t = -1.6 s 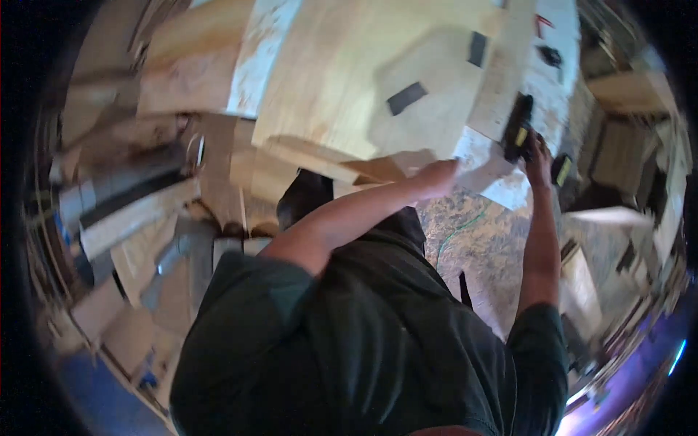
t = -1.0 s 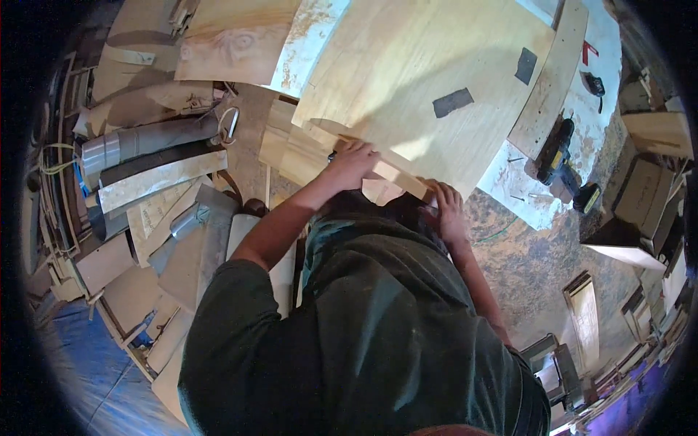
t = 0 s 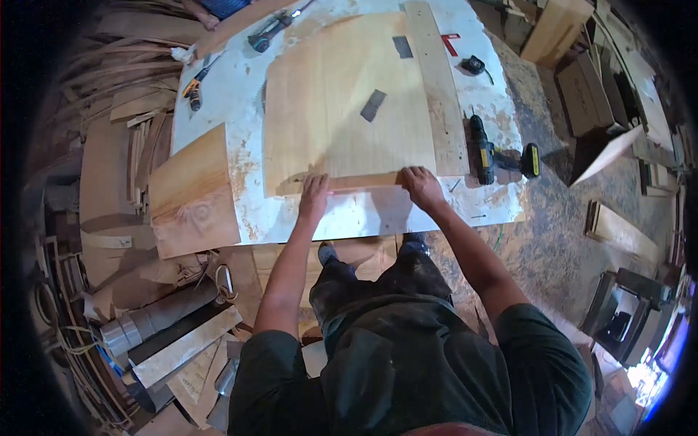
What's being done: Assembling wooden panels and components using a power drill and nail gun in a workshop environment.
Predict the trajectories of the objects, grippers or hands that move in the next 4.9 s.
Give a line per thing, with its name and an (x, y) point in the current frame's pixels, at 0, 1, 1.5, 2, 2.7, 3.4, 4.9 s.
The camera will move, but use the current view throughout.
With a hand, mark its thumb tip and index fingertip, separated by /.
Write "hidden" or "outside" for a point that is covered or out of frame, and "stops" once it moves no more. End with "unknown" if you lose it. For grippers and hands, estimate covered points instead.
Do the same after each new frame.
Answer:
left hand: (328, 191)/(326, 175) (329, 184)/(323, 169) outside unknown
right hand: (406, 184)/(405, 174) (406, 179)/(403, 167) (391, 181)/(385, 161) (389, 173)/(381, 158) (387, 173)/(370, 158) (391, 149)/(401, 154) (356, 119)/(364, 119)

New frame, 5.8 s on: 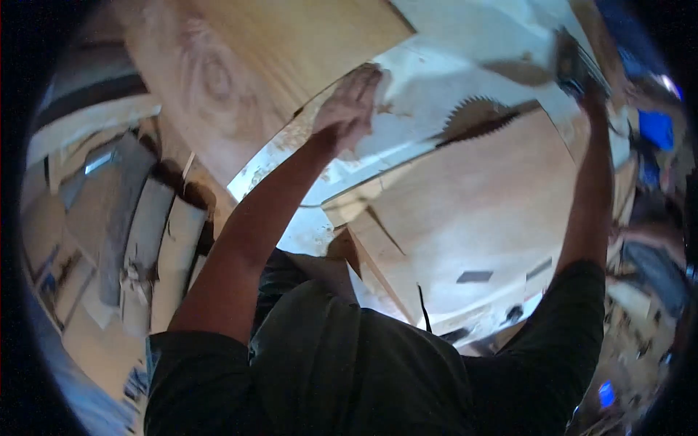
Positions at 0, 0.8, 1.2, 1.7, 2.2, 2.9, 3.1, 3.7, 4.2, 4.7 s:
teal pneumatic nail gun: (577, 68) (389, 319) (342, 258) (326, 252) (417, 336) (428, 354) (428, 352) (449, 353) (537, 282) (589, 152)
left hand: (371, 109)/(374, 71) (309, 162)/(306, 154) (383, 247)/(366, 227) (390, 243)/(394, 239) (383, 245)/(362, 223) (391, 248)/(354, 235) (390, 252)/(354, 238) (386, 223)/(345, 221) (371, 240)/(345, 232) (361, 248)/(339, 237)
right hand: (580, 83)/(583, 64) (442, 305)/(440, 280) (408, 245)/(408, 233) (395, 239)/(396, 223) (450, 316)/(449, 296) (441, 342)/(439, 331) (439, 338)/(439, 329) (456, 332)/(455, 320) (530, 272)/(542, 244) (573, 150)/(588, 129)

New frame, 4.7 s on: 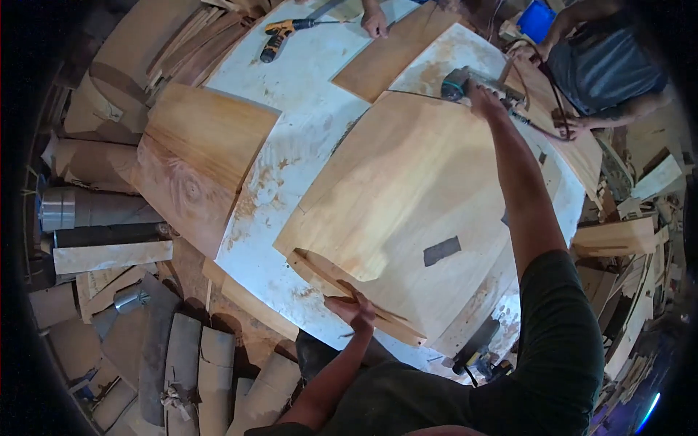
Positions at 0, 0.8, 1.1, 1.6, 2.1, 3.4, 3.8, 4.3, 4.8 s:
large plywood panel with wooden handle strip: (398, 207) (398, 207) (430, 207) (428, 212) (416, 208) (416, 208) (418, 209) (409, 205) (438, 174)
teal pneumatic nail gun: (471, 87) (528, 56) stops
left hand: (354, 295)/(331, 291) (346, 277)/(330, 276) (339, 269)/(325, 273) (361, 270)/(332, 268) (292, 237)/(271, 219) (293, 200)/(293, 184) (295, 200)/(295, 185) (319, 290)/(333, 271) (350, 246)/(362, 230)
right hand: (477, 104)/(473, 79) (428, 309)/(445, 284) (400, 336)/(406, 320) (407, 333)/(412, 320) (390, 319)/(399, 303) (394, 329)/(390, 316) (396, 332)/(399, 320) (392, 329)/(404, 316) (415, 286)/(428, 276)

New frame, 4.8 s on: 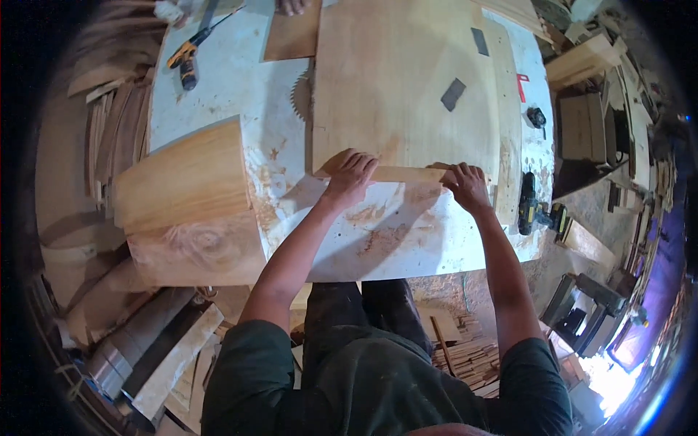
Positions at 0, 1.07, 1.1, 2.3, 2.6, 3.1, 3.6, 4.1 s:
large plywood panel with wooden handle strip: (406, 78) (409, 68) (412, 70) (405, 49) (403, 48) (393, 51) (404, 49) (406, 45)
left hand: (374, 184)/(375, 164) (379, 174)/(381, 148) (378, 175)/(381, 149) (380, 144)/(386, 115) (382, 140)/(386, 113) (389, 142)/(390, 116) (392, 141)/(397, 119) (380, 142)/(385, 117)
right hand: (447, 182)/(451, 167) (437, 179)/(448, 147) (437, 180)/(447, 147) (443, 152)/(451, 114) (445, 149)/(451, 111) (450, 150)/(454, 113) (451, 152)/(456, 120) (440, 153)/(449, 115)

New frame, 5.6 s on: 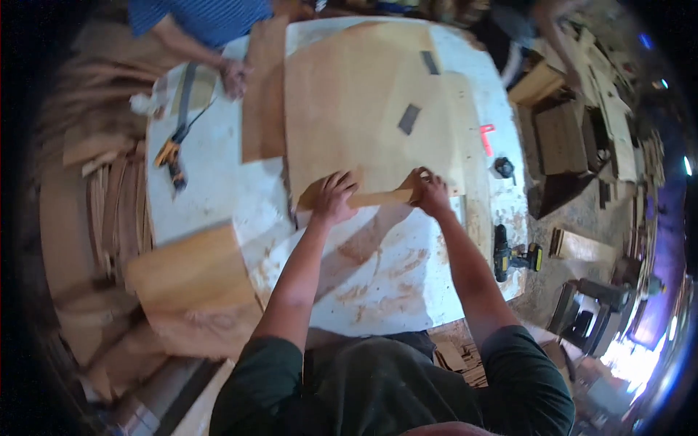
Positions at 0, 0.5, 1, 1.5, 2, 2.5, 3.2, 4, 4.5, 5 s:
left hand: (356, 208)/(356, 186) (360, 208)/(359, 184) (361, 209)/(360, 185) (361, 208)/(360, 184) (365, 205)/(364, 182) (367, 205)/(367, 184) (365, 207)/(362, 185) (248, 138)/(216, 136) (217, 412)/(220, 297) outside/(271, 430)
right hand: (412, 204)/(414, 173) (420, 208)/(418, 171) (420, 208)/(418, 175) (422, 207)/(419, 176) stops

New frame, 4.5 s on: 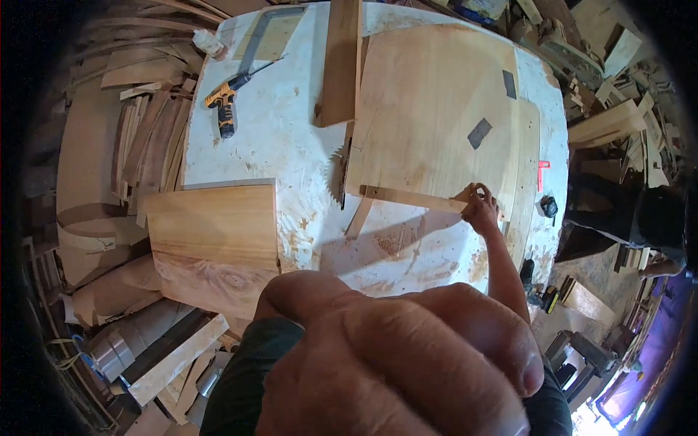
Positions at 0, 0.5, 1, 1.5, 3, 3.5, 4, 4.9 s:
left hand: outside/(427, 319) outside outside (389, 377)/(384, 376) (321, 262)/(303, 253) stops

